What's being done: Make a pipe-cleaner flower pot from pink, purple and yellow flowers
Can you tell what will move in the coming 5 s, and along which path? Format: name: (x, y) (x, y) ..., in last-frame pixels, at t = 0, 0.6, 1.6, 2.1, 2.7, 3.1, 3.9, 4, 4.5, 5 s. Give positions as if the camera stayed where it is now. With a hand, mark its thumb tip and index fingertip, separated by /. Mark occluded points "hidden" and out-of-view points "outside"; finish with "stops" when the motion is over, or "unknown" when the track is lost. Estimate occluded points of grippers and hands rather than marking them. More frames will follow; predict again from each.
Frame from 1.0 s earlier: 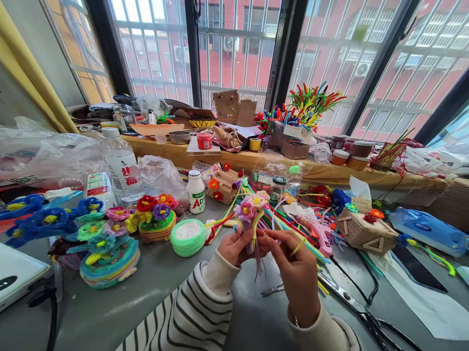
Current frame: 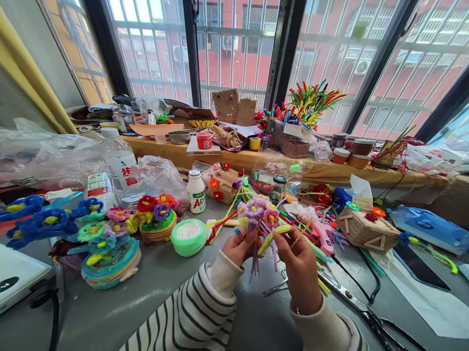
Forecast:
left hand: (259, 234)/(263, 236) (268, 240)/(269, 242) (267, 246)/(269, 255) (264, 248)/(268, 246) (260, 241)/(264, 242) (261, 239)/(264, 240) (264, 246)/(265, 255) (265, 247)/(264, 258) (263, 244)/(267, 254) (266, 249)/(269, 258)
right hand: (277, 235)/(276, 235) (270, 234)/(270, 238) (269, 235)/(264, 238) (266, 242)/(265, 246) (268, 241)/(263, 243) (268, 238)/(263, 236) (265, 240)/(266, 247) (265, 242)/(267, 252) (266, 241)/(266, 237) (269, 238)/(272, 231)

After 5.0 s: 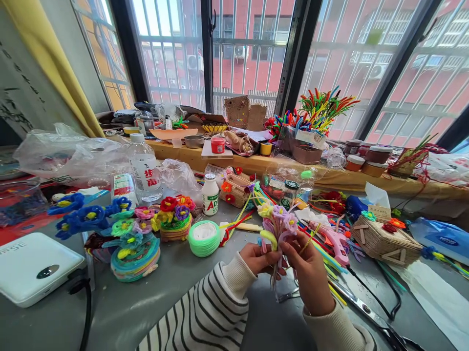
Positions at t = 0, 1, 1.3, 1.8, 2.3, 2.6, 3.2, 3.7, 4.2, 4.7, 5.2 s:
left hand: (282, 253)/(283, 263) (281, 257)/(279, 268) (285, 252)/(280, 267) (273, 255)/(278, 245) (279, 243)/(277, 260) (280, 247)/(287, 260) (280, 249)/(285, 259) (278, 247)/(280, 258) (280, 248)/(283, 261) (277, 244)/(279, 255) (274, 244)/(274, 255)
right hand: (284, 243)/(287, 237) (281, 247)/(288, 269) (281, 244)/(281, 257) (280, 241)/(274, 233) (281, 243)/(276, 247) (285, 243)/(284, 255) (290, 238)/(294, 230) (291, 242)/(294, 231) (299, 242)/(298, 238) (295, 239)/(299, 234) (290, 241)/(289, 237)

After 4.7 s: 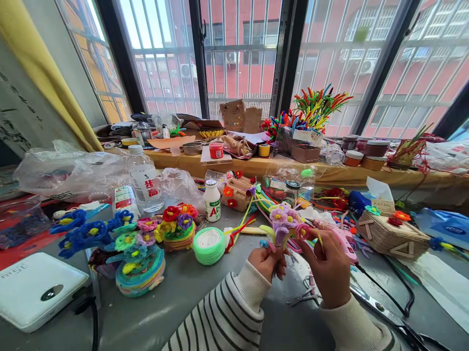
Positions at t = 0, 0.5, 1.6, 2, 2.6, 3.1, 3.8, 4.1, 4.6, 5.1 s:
left hand: (284, 246)/(287, 257) (281, 247)/(281, 257) (290, 255)/(288, 269) (282, 248)/(288, 258) (280, 247)/(283, 255) (286, 249)/(287, 255) (293, 260)/(295, 253) (292, 258)/(293, 258) (285, 248)/(286, 261) (287, 252)/(292, 263)
right hand: (302, 240)/(305, 234) (296, 243)/(295, 238) (285, 245)/(289, 261) (283, 247)/(286, 262) (284, 245)/(286, 262) (286, 245)/(285, 252) (287, 244)/(285, 254) (286, 245)/(282, 251) (286, 246)/(287, 261) (287, 246)/(285, 260)

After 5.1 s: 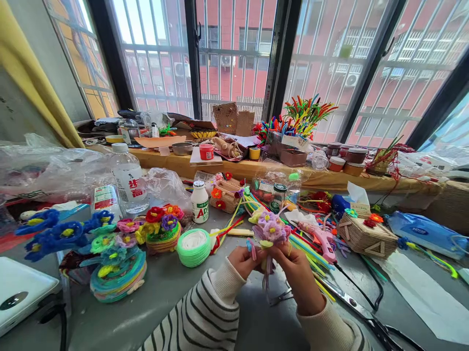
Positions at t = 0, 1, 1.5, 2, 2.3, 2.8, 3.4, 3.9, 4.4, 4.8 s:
left hand: (269, 253)/(274, 264) (267, 249)/(259, 247) (264, 248)/(260, 248) (263, 247)/(260, 249) (265, 249)/(269, 253) (264, 252)/(270, 267) (270, 256)/(275, 272) (266, 259)/(278, 275) (263, 249)/(273, 267) (264, 245)/(267, 262)
right hand: (270, 248)/(268, 261) (270, 246)/(264, 247) (269, 246)/(263, 243) (268, 247)/(265, 257) (270, 247)/(267, 259) (267, 252)/(265, 268) (270, 251)/(273, 276) (270, 253)/(275, 279) (271, 250)/(265, 270) (268, 246)/(261, 266)

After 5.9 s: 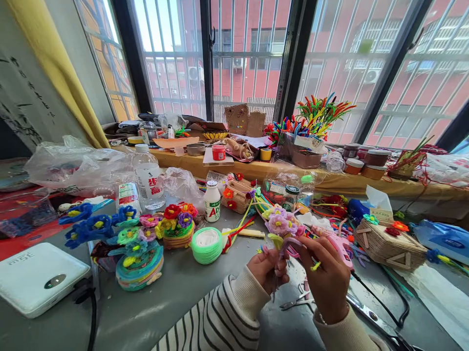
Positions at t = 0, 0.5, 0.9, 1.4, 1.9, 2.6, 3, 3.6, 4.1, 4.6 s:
bunch of pink, purple and yellow pipe-cleaner flowers: (282, 225) (284, 229) (283, 228) (269, 217) (280, 224) (289, 231) (291, 230) (292, 233) stops
left hand: (276, 250)/(288, 257) (280, 251)/(287, 259) (277, 250)/(288, 259) (265, 240)/(274, 245) (277, 247)/(277, 259) (281, 251)/(281, 263) (281, 250)/(279, 263) (281, 254)/(282, 266) (279, 256)/(281, 270) (275, 253)/(278, 274)
right hand: (300, 247)/(296, 242) (300, 248)/(299, 245) (300, 249)/(299, 247) (305, 253)/(295, 247) (282, 254)/(289, 266) (282, 253)/(289, 274) (284, 251)/(285, 271) (283, 257)/(280, 267) (283, 260)/(283, 268) (281, 259)/(283, 262)

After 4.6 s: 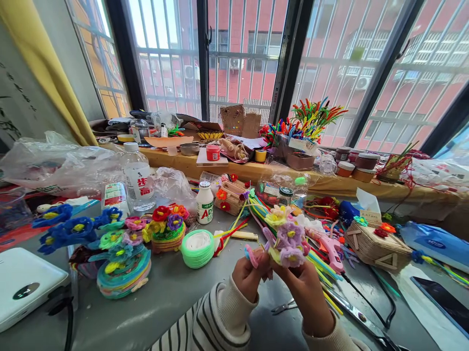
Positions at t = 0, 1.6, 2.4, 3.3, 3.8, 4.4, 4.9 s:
bunch of pink, purple and yellow pipe-cleaner flowers: (287, 238) (284, 237) (291, 240) (291, 241) (284, 235) (277, 228) (280, 231)
right hand: (273, 263)/(275, 265) (274, 260)/(271, 264) (276, 256)/(273, 251) (275, 252)/(283, 262) (279, 251)/(289, 268) (280, 257)/(281, 268) (283, 259)/(271, 253)

